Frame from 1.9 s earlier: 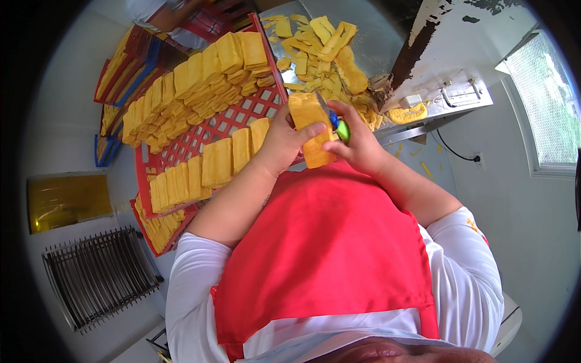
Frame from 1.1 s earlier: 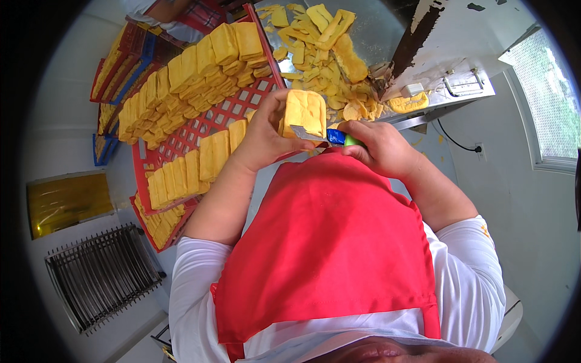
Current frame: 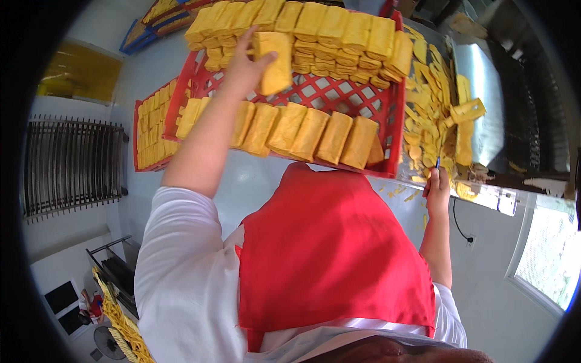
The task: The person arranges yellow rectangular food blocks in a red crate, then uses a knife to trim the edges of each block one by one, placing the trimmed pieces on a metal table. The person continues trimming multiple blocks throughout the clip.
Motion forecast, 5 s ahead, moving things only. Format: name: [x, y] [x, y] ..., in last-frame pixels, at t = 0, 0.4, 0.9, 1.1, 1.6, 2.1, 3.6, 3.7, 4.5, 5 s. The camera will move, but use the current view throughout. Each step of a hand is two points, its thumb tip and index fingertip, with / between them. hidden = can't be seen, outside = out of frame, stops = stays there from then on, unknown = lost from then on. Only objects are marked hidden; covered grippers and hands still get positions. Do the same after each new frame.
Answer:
knife with blue and green handle: [438, 163] [424, 173] [428, 171] [427, 152] [413, 145] [434, 174] [435, 182] [434, 182] [432, 167] [427, 173]
yellow rectangular food block: [273, 63] [209, 84] [201, 85] stops
yellow rectangular food block: [189, 119] [192, 119] [195, 119] [191, 122] [335, 99] [431, 150] [433, 160] [432, 160] [404, 183] [383, 155]
left hand: [277, 57]/[262, 31] [207, 84]/[198, 69] [199, 111]/[193, 100] [193, 114]/[182, 100] [335, 106]/[337, 72] [417, 166]/[431, 127] [418, 175]/[434, 138] [417, 177]/[432, 139] [401, 197]/[410, 167] [376, 167]/[380, 118]
right hand: [435, 169]/[429, 172] [420, 177]/[418, 181] [424, 168]/[423, 167] [422, 150]/[421, 148] [414, 152]/[409, 154] [435, 189]/[438, 179] [436, 197]/[439, 184] [436, 197]/[439, 183] [428, 176]/[427, 178] [425, 178]/[420, 181]

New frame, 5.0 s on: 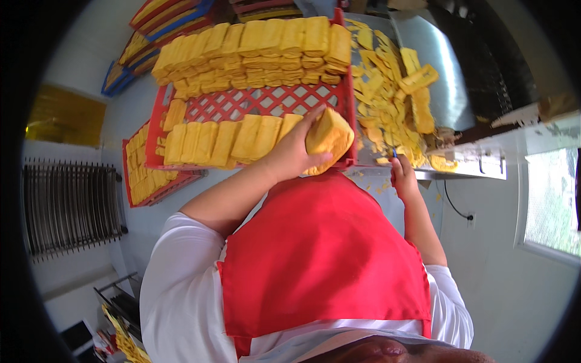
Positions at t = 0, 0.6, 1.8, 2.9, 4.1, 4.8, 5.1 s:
knife with blue and green handle: [395, 154] [377, 159] [284, 137] [367, 149] [408, 130] [377, 133] [393, 138]
yellow rectangular food block: [329, 140] [192, 104] [188, 112] stops
yellow rectangular food block: [177, 143] hidden [181, 142] [299, 126] [357, 118] [351, 143] [364, 143]
left hand: [326, 154]/[320, 107] [196, 100]/[184, 85] [191, 136]/[184, 122] [302, 140]/[292, 117] [353, 140]/[340, 97] [349, 158]/[345, 125] [353, 162]/[367, 128]
right hand: [393, 159]/[390, 164] [378, 162]/[372, 164] [284, 146]/[280, 147] [367, 157]/[362, 161] [412, 139]/[401, 135] [388, 144]/[389, 141] [399, 140]/[386, 146]

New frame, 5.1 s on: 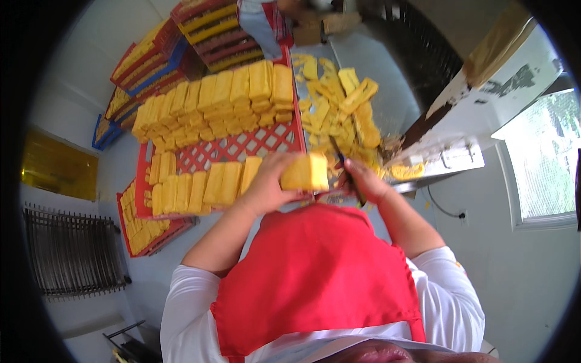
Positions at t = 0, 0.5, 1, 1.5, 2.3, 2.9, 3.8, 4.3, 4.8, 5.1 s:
knife with blue and green handle: [342, 160] [331, 157] [326, 172] [357, 157] [314, 155] [296, 182] [287, 163] [313, 165] [348, 152] [357, 148]
yellow rectangular food block: [304, 172] [310, 162] [297, 158] [303, 180] [221, 156] [180, 161] stops
yellow rectangular food block: [184, 192] [184, 192] [184, 192] [184, 192] [184, 192] [184, 192] [172, 175] [290, 150] [319, 160] [336, 143]
left hand: [300, 191]/[305, 158] [319, 164]/[311, 137] [303, 180]/[289, 140] [306, 205]/[303, 164] [218, 167]/[211, 136] [181, 159]/[171, 150] [166, 170]/[168, 161] [292, 170]/[284, 128] [316, 174]/[329, 146] [319, 156]/[308, 124]
right hand: [347, 161]/[338, 169] [319, 184]/[329, 141] [333, 184]/[336, 170] [356, 163]/[360, 162] [309, 162]/[309, 163] [287, 187]/[296, 187] [286, 168]/[283, 173] [316, 175]/[320, 168] [350, 150]/[338, 161] [335, 157]/[343, 131]

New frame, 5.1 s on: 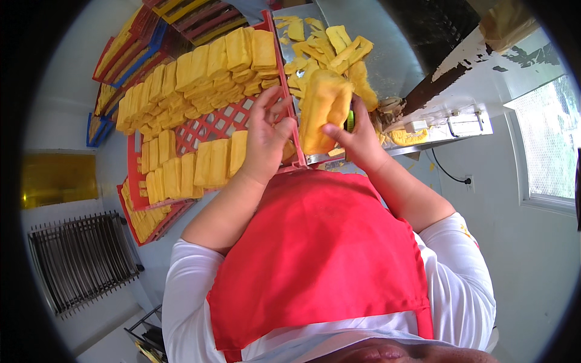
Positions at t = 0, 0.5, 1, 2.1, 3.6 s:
knife with blue and green handle: [350, 115] [320, 142] [347, 121] [322, 140] [296, 121]
yellow rectangular food block: [325, 111] [293, 121] [303, 145] [180, 142] [150, 152]
yellow rectangular food block: [188, 174] [188, 174] [188, 174] [188, 174] [186, 126]
left hand: [305, 129]/[290, 91] [302, 145]/[284, 102] [305, 171]/[298, 125] [188, 132]/[175, 125] [192, 142]/[182, 114]
right hand: [324, 127]/[333, 96] [326, 154]/[330, 141] [347, 125]/[355, 127] [317, 147]/[328, 147] [295, 126]/[301, 134]

